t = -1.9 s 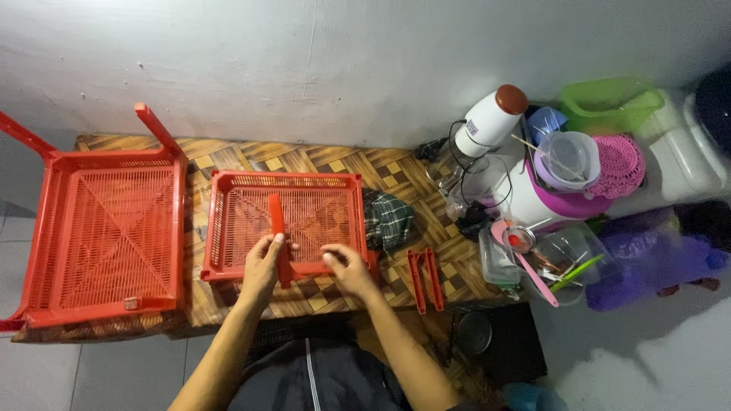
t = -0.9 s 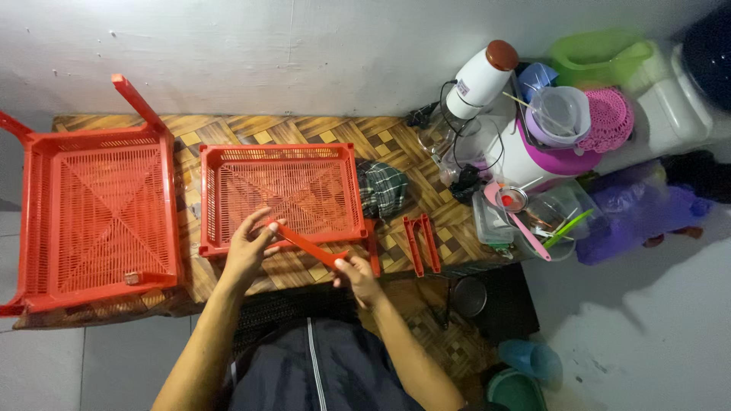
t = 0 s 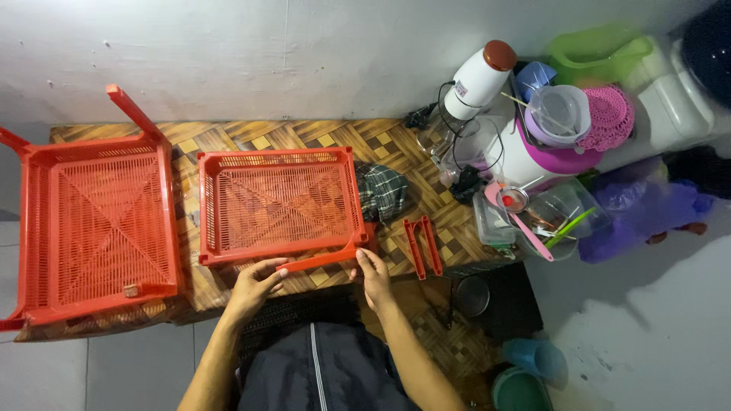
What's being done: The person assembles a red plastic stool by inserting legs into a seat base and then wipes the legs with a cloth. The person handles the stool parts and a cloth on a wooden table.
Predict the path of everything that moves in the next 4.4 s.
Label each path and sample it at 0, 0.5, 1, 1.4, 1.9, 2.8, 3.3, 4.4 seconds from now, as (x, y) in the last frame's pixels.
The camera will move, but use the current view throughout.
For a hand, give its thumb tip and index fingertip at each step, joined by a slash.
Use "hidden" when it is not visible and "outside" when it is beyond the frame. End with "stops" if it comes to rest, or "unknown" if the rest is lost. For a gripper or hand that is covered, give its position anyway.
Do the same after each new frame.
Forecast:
red plastic stool leg: (320, 260) (331, 261) (348, 259) (382, 221) (378, 225) (376, 232) stops
left hand: (284, 271)/(288, 260) (298, 274)/(300, 263) (322, 278)/(319, 265) (275, 259)/(269, 239) (262, 264)/(262, 251) stops
right hand: (359, 251)/(350, 250) (357, 255)/(357, 248) (354, 251)/(355, 248) (377, 220)/(378, 211) (372, 227)/(369, 218) (371, 239)/(367, 230) (366, 241)/(361, 231) (364, 242)/(359, 231)

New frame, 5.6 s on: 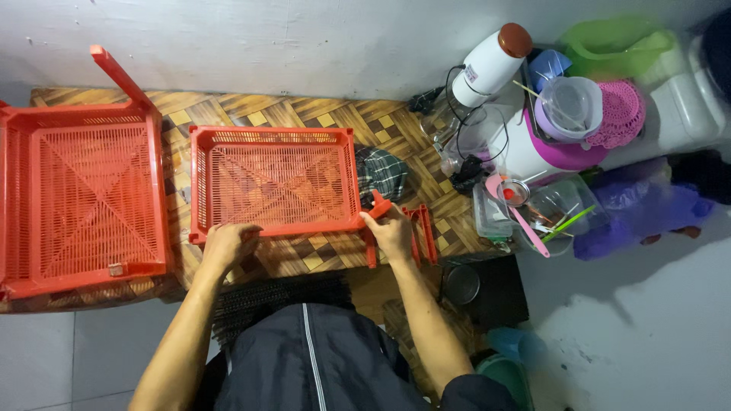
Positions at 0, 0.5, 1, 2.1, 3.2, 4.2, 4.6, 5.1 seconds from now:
red plastic stool leg: (375, 212) (376, 217) (376, 215) (375, 216) (378, 218) (332, 227) (287, 240) (259, 238)
left hand: (256, 238)/(258, 230) (260, 240)/(259, 231) (258, 241)/(258, 230) (259, 242)/(258, 231) (262, 239)/(259, 228) (296, 250)/(289, 222) (289, 258)/(287, 236) (257, 250)/(261, 237)
right hand: (363, 215)/(375, 195) (365, 213)/(376, 215) (364, 212)/(369, 213) (364, 212)/(369, 212) (361, 224)/(367, 217) (319, 233)/(325, 229) (286, 256)/(288, 241) (286, 256)/(291, 242)

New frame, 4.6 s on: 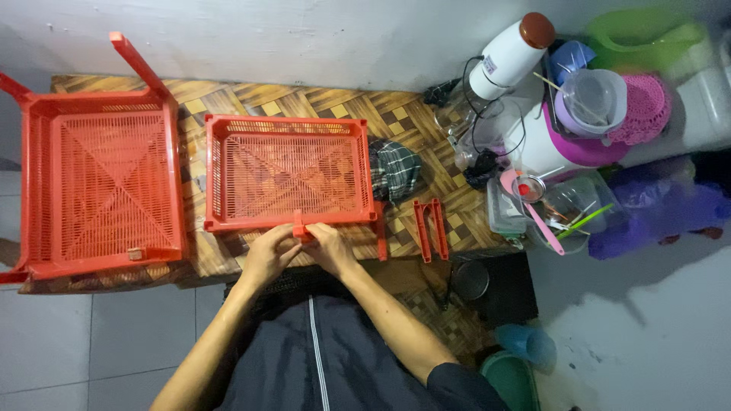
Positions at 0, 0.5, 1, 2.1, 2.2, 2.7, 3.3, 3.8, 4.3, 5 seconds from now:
red plastic stool leg: (299, 229) (272, 227) (209, 212) (200, 218) (200, 219) (200, 218) (201, 212) (223, 212) (283, 217) (332, 218)
left hand: (301, 247)/(299, 226) (270, 238)/(274, 226) (212, 224)/(212, 210) (197, 225)/(207, 217) (197, 225)/(201, 215) (210, 225)/(196, 201) (207, 222)/(201, 204) (240, 226)/(238, 210) (267, 212)/(266, 203) (286, 221)/(288, 214)
right hand: (298, 245)/(300, 230) (298, 246)/(303, 232) (338, 230)/(343, 227) (356, 216)/(353, 209) (356, 217)/(353, 209) (296, 228)/(298, 213) (293, 220)/(288, 209) (278, 239)/(280, 211) (319, 233)/(322, 219) (332, 226)/(334, 211)

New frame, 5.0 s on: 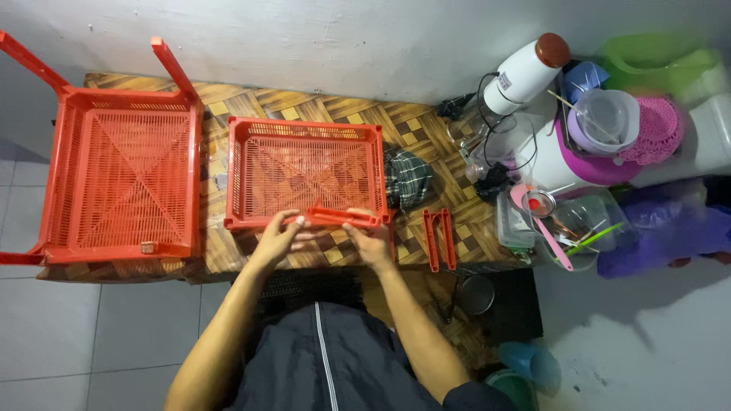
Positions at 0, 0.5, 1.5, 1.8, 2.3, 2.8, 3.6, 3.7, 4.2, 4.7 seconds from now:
red plastic stool leg: (344, 218) (401, 205) (396, 211) (393, 206) (392, 211) (389, 211) (388, 208) (393, 215) (387, 210) (396, 211)
left hand: (299, 219)/(301, 213) (258, 230)/(249, 206) (253, 227)/(249, 217) (253, 224)/(249, 214) (321, 228)/(323, 215) (328, 223)/(337, 214) stops
right hand: (344, 225)/(347, 211) (402, 211)/(403, 199) (395, 217)/(395, 202) (395, 213)/(392, 198) (392, 220)/(391, 203) (392, 218)/(391, 201) (386, 215)/(388, 209) (377, 216)/(387, 205) (377, 197)/(384, 214) (388, 198)/(388, 215)

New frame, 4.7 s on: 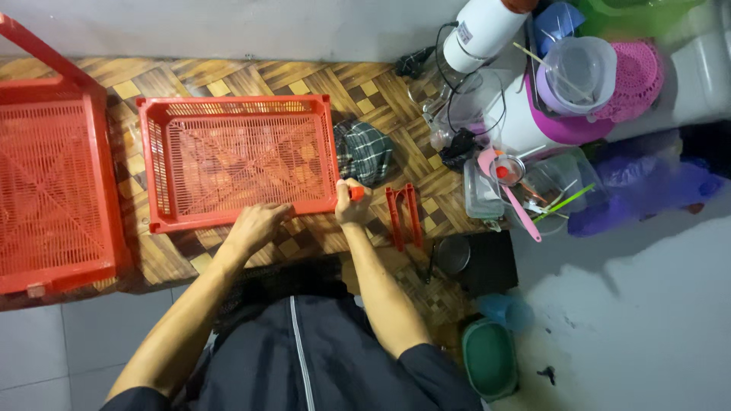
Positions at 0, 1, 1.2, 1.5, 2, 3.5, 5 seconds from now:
red plastic stool leg: (353, 195) (353, 195) (351, 197) (347, 200) (348, 199) (345, 198) (339, 191)
red plastic stool leg: (348, 236) (348, 236) (348, 236) (348, 236) (348, 236) hidden (346, 215)
left hand: (278, 220)/(289, 208) (305, 205)/(317, 206) (302, 219)/(309, 222) (286, 222)/(279, 206) (275, 226)/(271, 210) (342, 209)/(341, 191) (313, 218)/(314, 188)
right hand: (342, 181)/(345, 200) (342, 182)/(345, 198) (339, 182)/(347, 199) (328, 197)/(339, 193) (342, 212)/(345, 204) (329, 206)/(332, 202) (329, 211)/(331, 201)

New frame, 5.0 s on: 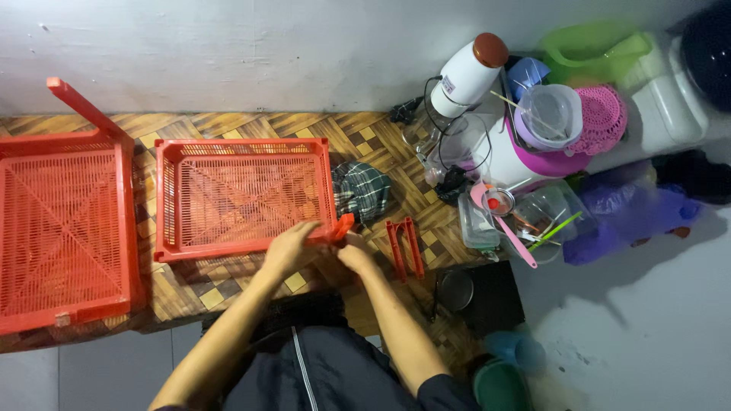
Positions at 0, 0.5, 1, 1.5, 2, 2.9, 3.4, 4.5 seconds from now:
red plastic stool leg: (348, 245) (351, 246) (353, 245) (352, 247) (353, 249) (301, 283) (249, 262) (228, 266)
dark green plaid cloth: (362, 191) (362, 191) (362, 191) (362, 191) (362, 191) (362, 191) (362, 191) (417, 205)
left hand: (318, 252)/(319, 224) (238, 255)/(238, 245) (239, 252)/(240, 242) (240, 252)/(240, 243) (241, 250)/(239, 243) (272, 260)/(270, 245) (256, 250)/(261, 246) (230, 244)/(244, 245)
right hand: (334, 247)/(336, 238) (347, 259)/(357, 246) (348, 261)/(356, 254) (347, 261)/(355, 253) (347, 263)/(356, 256) (301, 295)/(311, 275) (317, 255)/(316, 252) (430, 202)/(421, 193)

